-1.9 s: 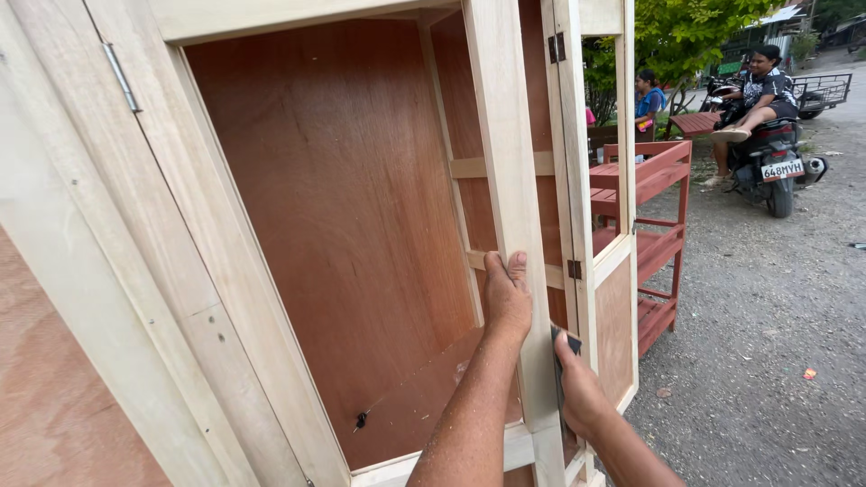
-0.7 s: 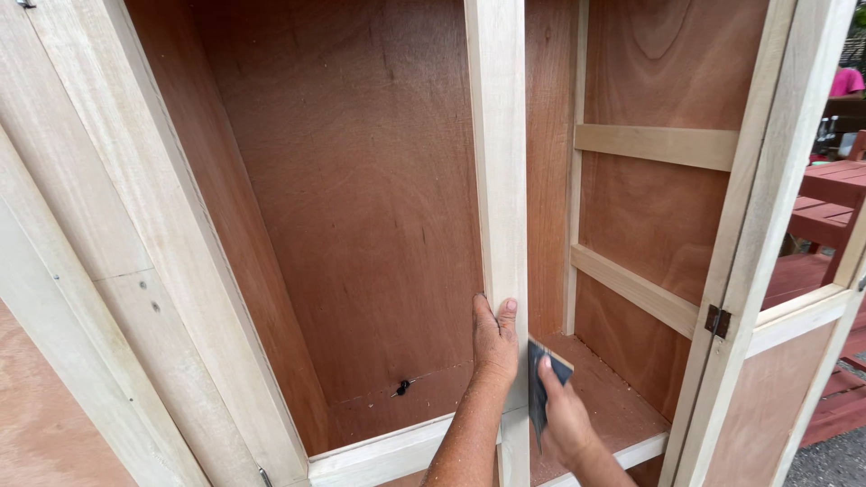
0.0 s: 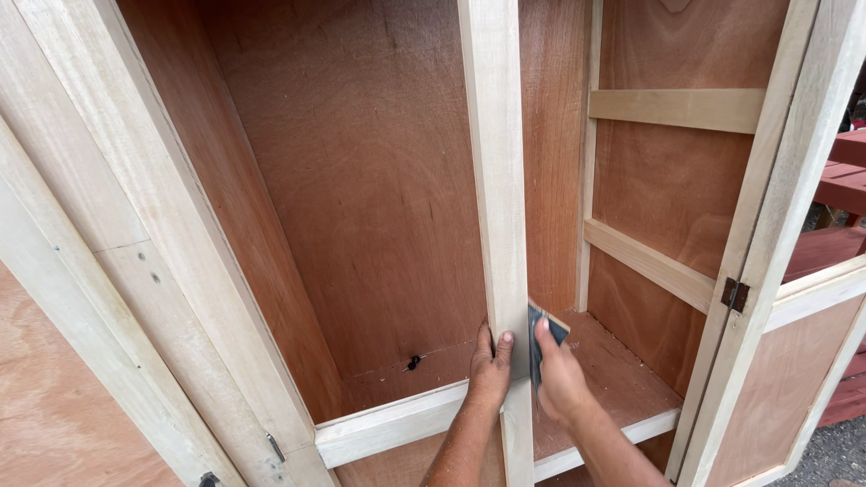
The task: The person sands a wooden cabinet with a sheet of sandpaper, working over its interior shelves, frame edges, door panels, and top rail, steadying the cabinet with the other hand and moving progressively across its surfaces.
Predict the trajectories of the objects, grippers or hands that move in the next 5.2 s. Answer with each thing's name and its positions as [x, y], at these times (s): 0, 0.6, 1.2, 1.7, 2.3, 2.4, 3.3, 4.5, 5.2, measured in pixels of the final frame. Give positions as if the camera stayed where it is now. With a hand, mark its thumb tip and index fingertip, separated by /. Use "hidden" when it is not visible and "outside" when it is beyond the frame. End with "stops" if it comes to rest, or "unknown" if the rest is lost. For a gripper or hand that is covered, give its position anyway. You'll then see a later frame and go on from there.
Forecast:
dark gray sandpaper sheet: [544, 338] [522, 272] [500, 264] [502, 190] [504, 20] outside outside [536, 234] [528, 220]
left hand: [512, 320]/[493, 305] [445, 230]/[490, 239] [421, 195]/[478, 207] [406, 167]/[464, 174] [413, 140]/[466, 148] [417, 137]/[468, 147] [407, 123]/[460, 126] [410, 212]/[456, 205] [396, 184]/[446, 178]
right hand: [545, 320]/[531, 330] [496, 296]/[510, 257] [459, 286]/[451, 245] [460, 222]/[449, 180] [454, 55]/[438, 2] [450, 30]/outside [454, 22]/outside [493, 275]/[475, 236] [492, 259]/[483, 222]

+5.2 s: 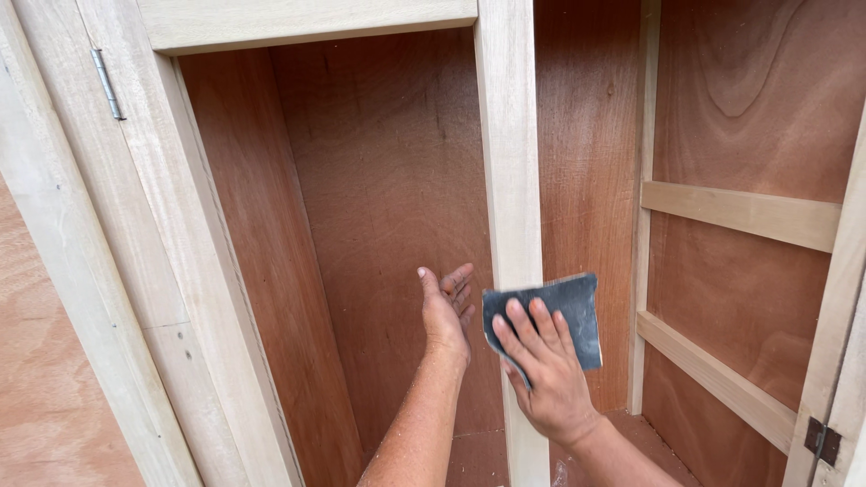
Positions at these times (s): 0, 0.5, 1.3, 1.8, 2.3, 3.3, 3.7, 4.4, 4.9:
dark gray sandpaper sheet: [545, 325] [543, 235] [521, 128] outside [534, 100] [545, 283] [535, 321] outside outside
left hand: [420, 273]/[471, 267] [431, 257]/[483, 255] [472, 221]/[508, 227] [433, 178]/[477, 177] [432, 205]/[475, 202] [424, 292]/[462, 280] [415, 335]/[460, 318] [422, 420]/[463, 398] [418, 407]/[458, 387]
right hand: [506, 360]/[497, 322] [503, 271]/[506, 227] [474, 144]/[481, 87] [460, 7]/outside unknown

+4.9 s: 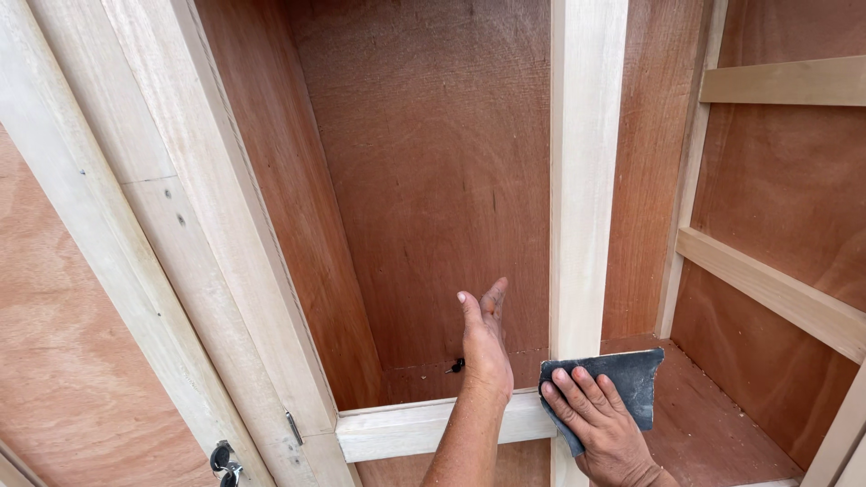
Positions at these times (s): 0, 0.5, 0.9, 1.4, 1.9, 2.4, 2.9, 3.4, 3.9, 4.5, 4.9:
dark gray sandpaper sheet: [605, 390] [598, 383] [594, 377] [588, 381] [594, 343] [593, 342] [587, 334] [582, 356] [583, 384] [392, 444] [423, 448]
left hand: [463, 294]/[505, 280] [456, 318]/[500, 301] [459, 323]/[500, 309] [467, 295]/[509, 289] [459, 257]/[505, 255] [474, 255]/[522, 254] [477, 248]/[529, 246] [461, 267]/[511, 265] [436, 298]/[486, 290] [354, 337]/[401, 300] [355, 368]/[411, 327]
right hand: [558, 402]/[533, 369] [544, 403]/[531, 366] [537, 383]/[528, 345] [534, 398]/[517, 358] [536, 359]/[533, 311] [545, 359]/[555, 312] [538, 353]/[547, 304] [533, 366]/[545, 319] [536, 392]/[543, 351] [372, 449]/[367, 409] [378, 443]/[394, 403]

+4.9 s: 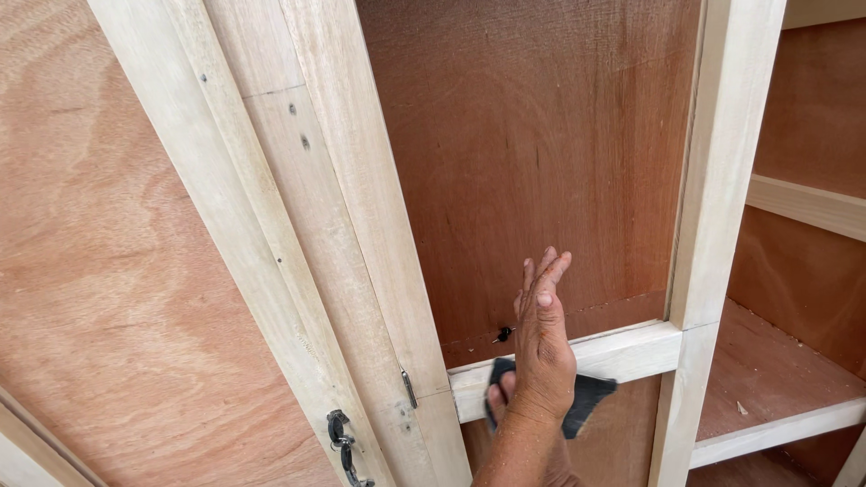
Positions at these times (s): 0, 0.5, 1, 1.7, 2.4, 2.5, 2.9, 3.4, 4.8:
dark gray sandpaper sheet: [562, 395] [636, 371] [670, 361] [717, 344] [751, 149] [751, 225] outside outside [727, 362]
left hand: [541, 294]/[565, 256] [528, 305]/[559, 274] [552, 284]/[584, 261] [605, 242]/[630, 226] [693, 143]/[684, 131] [695, 139]/[683, 125] [688, 86]/[669, 86] outside [755, 363]/[735, 308]
right hand: [508, 397]/[518, 355] [583, 380]/[604, 344] [634, 371]/[661, 336] [668, 352]/[682, 314] [739, 188]/[768, 126] [733, 229]/[755, 169] outside outside [740, 385]/[682, 376]

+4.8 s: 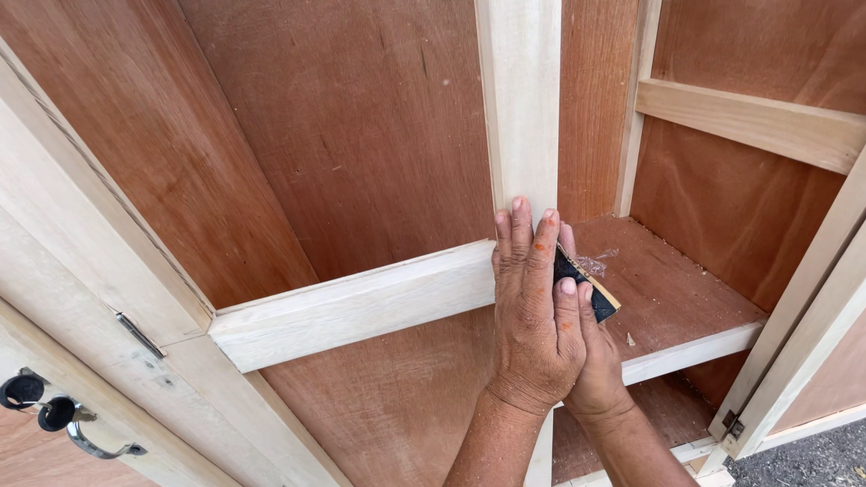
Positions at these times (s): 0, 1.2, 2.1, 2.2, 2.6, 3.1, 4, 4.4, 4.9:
dark gray sandpaper sheet: [585, 287] [548, 466] [556, 398] [552, 355] [544, 267] [245, 299] [64, 106] outside outside
left hand: [565, 281]/[547, 215] [524, 373]/[542, 337] [477, 366]/[493, 324] [475, 355]/[492, 313] [426, 265]/[445, 210] [287, 170]/[310, 93] outside unknown
right hand: [589, 311]/[544, 305] [543, 456]/[555, 424] [510, 428]/[502, 397] [513, 400]/[510, 369] [495, 320]/[494, 281] [199, 348]/[154, 297] outside outside outside

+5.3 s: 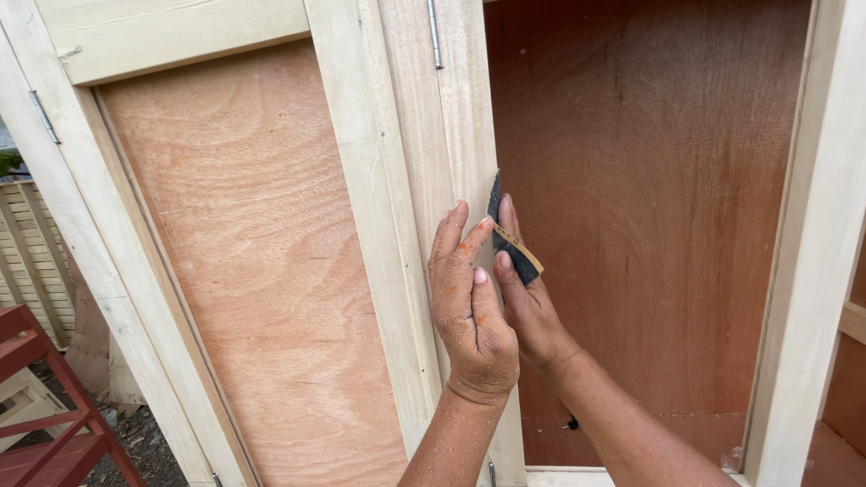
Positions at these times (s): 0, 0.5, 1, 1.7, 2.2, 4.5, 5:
dark gray sandpaper sheet: [509, 241] [502, 164] [502, 145] [512, 74] outside outside outside
left hand: [474, 273]/[490, 226] [477, 222]/[493, 171] [472, 161]/[489, 106] [459, 80]/[478, 28] [469, 65]/[483, 8] outside outside
right hand: [503, 264]/[510, 214] [501, 187]/[501, 141] [494, 140]/[496, 88] [502, 89]/[485, 92] outside outside outside

